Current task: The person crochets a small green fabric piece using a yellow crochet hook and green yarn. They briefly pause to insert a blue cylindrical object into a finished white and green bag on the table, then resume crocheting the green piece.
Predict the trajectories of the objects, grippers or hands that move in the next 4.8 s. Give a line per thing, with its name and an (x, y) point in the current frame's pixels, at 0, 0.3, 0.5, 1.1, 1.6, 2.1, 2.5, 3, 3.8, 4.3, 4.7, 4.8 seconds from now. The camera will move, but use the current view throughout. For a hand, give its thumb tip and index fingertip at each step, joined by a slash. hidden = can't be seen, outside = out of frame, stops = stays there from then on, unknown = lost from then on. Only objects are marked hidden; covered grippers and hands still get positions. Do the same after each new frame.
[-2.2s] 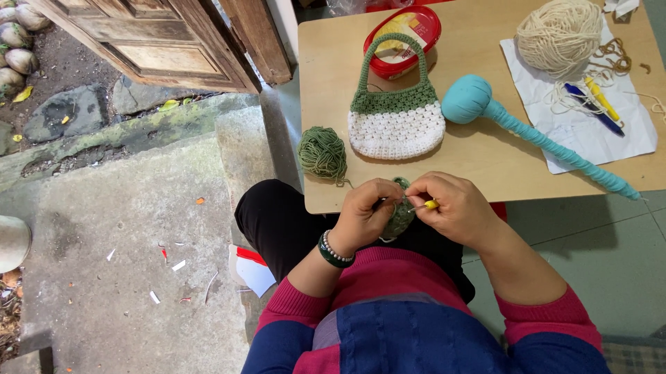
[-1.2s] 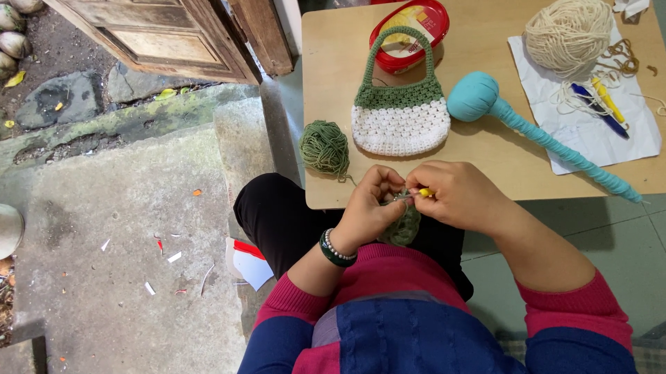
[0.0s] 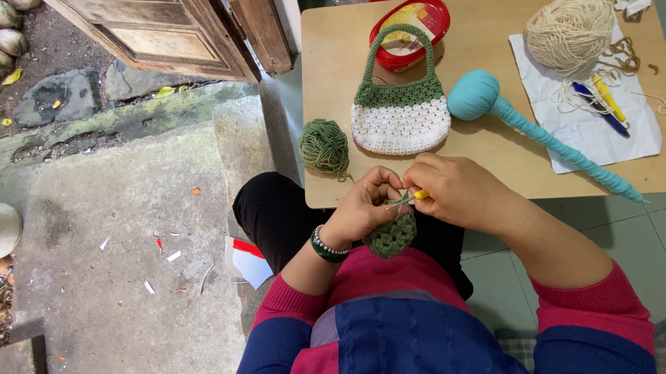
yellow crochet hook: (421, 194) (417, 197) (426, 161) (472, 198) (450, 210) (433, 217) (425, 201) (440, 185) (448, 202) (440, 204) stops
small green crochet piece: (392, 230) (389, 235) (392, 224) (390, 209) (395, 214) (395, 215) (399, 210) (410, 204) (405, 219) stops
left hand: (409, 211)/(400, 186) (409, 217)/(408, 193) (402, 199)/(400, 184) (392, 185)/(391, 166) (397, 192)/(397, 172) (398, 197)/(400, 168) (393, 188)/(380, 182) (352, 188)/(372, 204) (405, 215)/(398, 174) (380, 198)/(387, 175) (406, 230)/(401, 172) (409, 214)/(401, 168)
right hand: (414, 190)/(420, 190) (418, 198)/(420, 190) (420, 181)/(414, 152) (452, 189)/(436, 184) (429, 196)/(420, 190) (407, 202)/(404, 192) (415, 190)/(412, 182) (424, 175)/(419, 172) (433, 186)/(420, 184) (431, 191)/(417, 193) (424, 197)/(412, 195) (432, 199)/(418, 194)

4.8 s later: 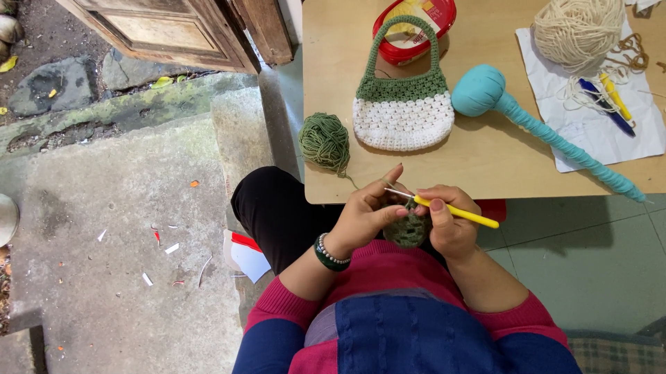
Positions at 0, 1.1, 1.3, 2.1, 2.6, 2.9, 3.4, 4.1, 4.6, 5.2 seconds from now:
yellow crochet hook: (443, 207) (431, 216) (441, 223) (468, 242) (475, 236) (444, 212) (436, 211) (439, 204) (460, 182) (449, 183)
small green crochet piece: (406, 223) (391, 184) (398, 219) (387, 243) (385, 243) (403, 222) (401, 232) (406, 238) (430, 223) (416, 224)
left hand: (411, 214)/(404, 167) (397, 199)/(357, 156) (399, 210)/(367, 160) (397, 233)/(404, 184) (400, 234)/(407, 185) (409, 229)/(393, 167) (409, 224)/(368, 161) (354, 186)/(364, 177) (409, 226)/(403, 217) (394, 217)/(402, 217)
right hand: (435, 199)/(421, 193) (427, 216)/(416, 202) (426, 226)/(424, 213) (452, 249)/(438, 239) (455, 240)/(444, 236) (440, 209)/(427, 207) (430, 201)/(416, 206) (428, 196)/(418, 209) (447, 179)/(436, 191) (447, 174)/(437, 183)

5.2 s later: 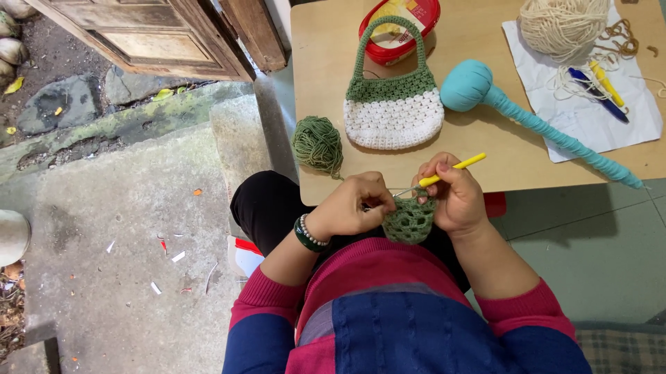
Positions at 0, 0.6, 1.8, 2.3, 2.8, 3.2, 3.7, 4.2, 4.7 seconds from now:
yellow crochet hook: (440, 176) (438, 181) (459, 205) (423, 226) (465, 215) (432, 190) (423, 195) (447, 217) (459, 230)
small green crochet piece: (408, 217) (406, 216) (413, 233) (401, 214) (412, 220) (393, 214) (397, 198) (399, 207) (390, 243)
left hand: (385, 211)/(393, 211) (392, 212)/(402, 181) (391, 229)/(404, 197) (399, 212)/(403, 182) (392, 206)/(402, 182) (397, 207)/(396, 172) (395, 189)/(382, 172) (395, 213)/(376, 171) (391, 235)/(395, 195)
right hand: (437, 167)/(428, 176) (434, 175)/(418, 177) (437, 210)/(441, 206) (406, 214)/(406, 212) (442, 209)/(435, 210) (436, 181)/(416, 185) (427, 190)/(409, 184) (436, 221)/(427, 210) (448, 240)/(432, 231)

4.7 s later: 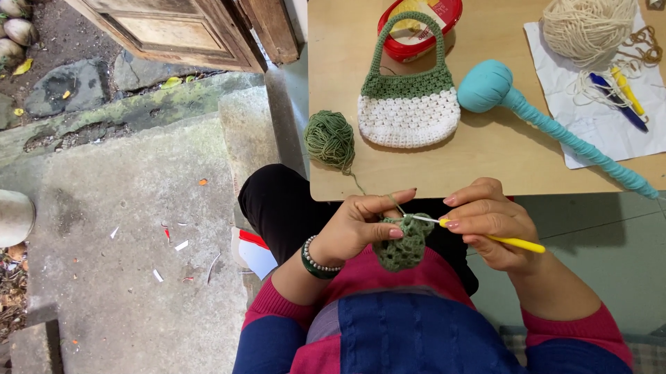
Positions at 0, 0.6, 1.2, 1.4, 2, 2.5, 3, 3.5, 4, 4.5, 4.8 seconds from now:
yellow crochet hook: (476, 232) (482, 246) (442, 201) (441, 201) (439, 210) (472, 226) (483, 242) (456, 217) (451, 200) (473, 220) (475, 210)
small green crochet piece: (402, 242) (391, 257) (404, 216) (408, 214) (404, 182) (404, 231) (393, 257) (413, 231) (412, 236) (414, 243) (402, 245)
left hand: (403, 234)/(409, 193) (397, 246)/(419, 214) (416, 215)/(408, 168) (417, 222)/(412, 170) (410, 199)/(381, 161) (407, 227)/(399, 183) (400, 248)/(422, 215) (420, 216)/(406, 169) (410, 235)/(405, 169) (408, 238)/(419, 189) (401, 238)/(416, 190)
right hand: (464, 241)/(447, 231) (468, 252)/(452, 248) (445, 191)/(427, 195) (441, 188)/(426, 195) (447, 208)/(430, 198) (459, 231)/(452, 223) (472, 251)/(457, 241) (452, 204)/(435, 208) (445, 190)/(437, 204) (475, 218)/(460, 218) (463, 206)/(453, 213)

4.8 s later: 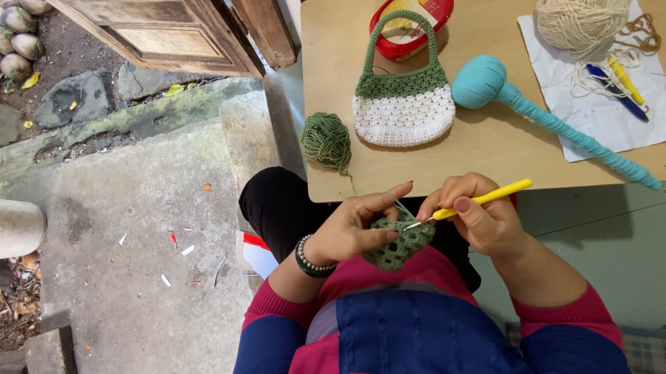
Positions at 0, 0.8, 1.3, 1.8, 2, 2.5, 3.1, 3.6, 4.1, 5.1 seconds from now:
yellow crochet hook: (468, 205) (464, 250) (440, 204) (437, 203) (431, 203) (459, 221) (476, 239) (462, 218) (435, 204) (466, 226)
small green crochet piece: (398, 242) (401, 222) (406, 211) (394, 184) (391, 176) (403, 234) (392, 244) (399, 230) (401, 206) (398, 224)
left hand: (397, 235)/(409, 187) (385, 223)/(417, 191) (396, 222)/(412, 172) (403, 197)/(384, 162) (405, 194)/(389, 174) (407, 218)/(390, 167) (400, 239)/(415, 193) (406, 234)/(417, 195) (405, 210)/(389, 166) (404, 227)/(398, 181)
right hand: (456, 201)/(446, 208) (436, 255)/(427, 243) (443, 194)/(432, 200) (439, 194)/(428, 195) (433, 195)/(422, 194) (451, 227)/(442, 218) (463, 246)/(450, 238) (456, 217)/(443, 219) (438, 196)/(428, 196) (455, 233)/(447, 228)

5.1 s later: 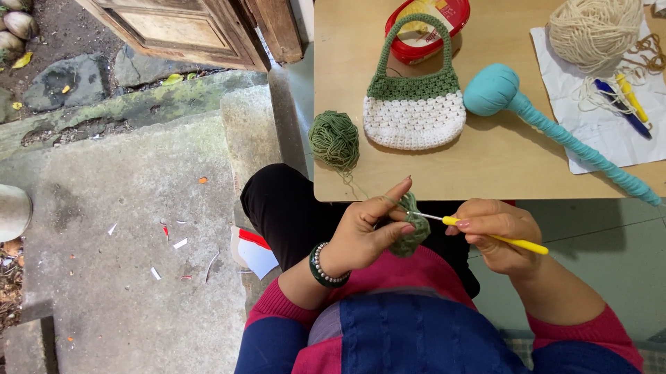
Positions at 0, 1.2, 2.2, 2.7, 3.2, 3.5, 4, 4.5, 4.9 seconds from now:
yellow crochet hook: (479, 231) (456, 247) (446, 244) (480, 220) (446, 202) (445, 204) (449, 214) (493, 226) (494, 223)
small green crochet piece: (408, 226) (415, 229) (420, 241) (413, 214) (413, 211) (408, 203) (412, 181) (412, 235) (405, 247)
left hand: (414, 230)/(410, 183) (414, 227)/(410, 176) (423, 237)/(432, 191) (407, 214)/(421, 191) (415, 214)/(413, 173) (409, 198)/(398, 165) (413, 203)/(381, 154) (414, 230)/(409, 175) (414, 243)/(427, 192)
right hand: (466, 238)/(459, 232) (441, 242)/(441, 233) (425, 240)/(424, 241) (472, 216)/(456, 219) (448, 191)/(438, 198) (447, 193)/(439, 196) (452, 214)/(444, 204) (481, 234)/(472, 225) (481, 232)/(471, 226)

